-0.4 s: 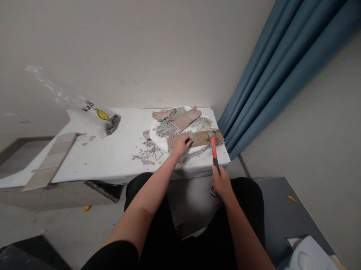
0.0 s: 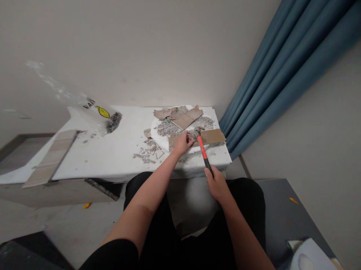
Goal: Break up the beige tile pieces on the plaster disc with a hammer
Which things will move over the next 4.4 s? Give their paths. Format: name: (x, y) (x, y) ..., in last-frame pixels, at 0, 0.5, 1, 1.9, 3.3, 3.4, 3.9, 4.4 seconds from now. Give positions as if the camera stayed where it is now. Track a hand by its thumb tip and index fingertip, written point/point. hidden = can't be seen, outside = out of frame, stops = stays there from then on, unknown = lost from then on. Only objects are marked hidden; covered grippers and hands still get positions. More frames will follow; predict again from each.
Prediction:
hammer with red and black handle: (205, 155) (210, 154) (208, 155) (202, 155) (219, 161) stops
left hand: (193, 142)/(192, 135) (193, 140)/(192, 134) (193, 141)/(192, 135) (193, 142)/(191, 136) (152, 157)/(154, 155) (153, 161)/(155, 160) (158, 159)/(159, 159) (159, 155)/(158, 155)
right hand: (206, 168)/(204, 172) (209, 167)/(206, 168) (208, 169)/(206, 171) (204, 167)/(202, 171) (216, 166)/(215, 168) (216, 166)/(215, 168) (213, 167)/(213, 170) (213, 167)/(213, 170)

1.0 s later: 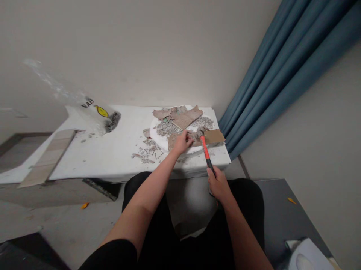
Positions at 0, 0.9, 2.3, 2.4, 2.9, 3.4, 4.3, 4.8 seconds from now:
hammer with red and black handle: (207, 156) (202, 156) (218, 162) stops
left hand: (192, 141)/(191, 135) (192, 143)/(190, 136) (151, 158)/(153, 156) (152, 162)/(154, 160) (158, 159)/(158, 160) (158, 156)/(157, 155) (182, 130)/(182, 131) (191, 135)/(188, 136)
right hand: (207, 169)/(205, 172) (203, 168)/(201, 171) (215, 166)/(214, 169) (215, 166)/(214, 169) (213, 167)/(212, 170) stops

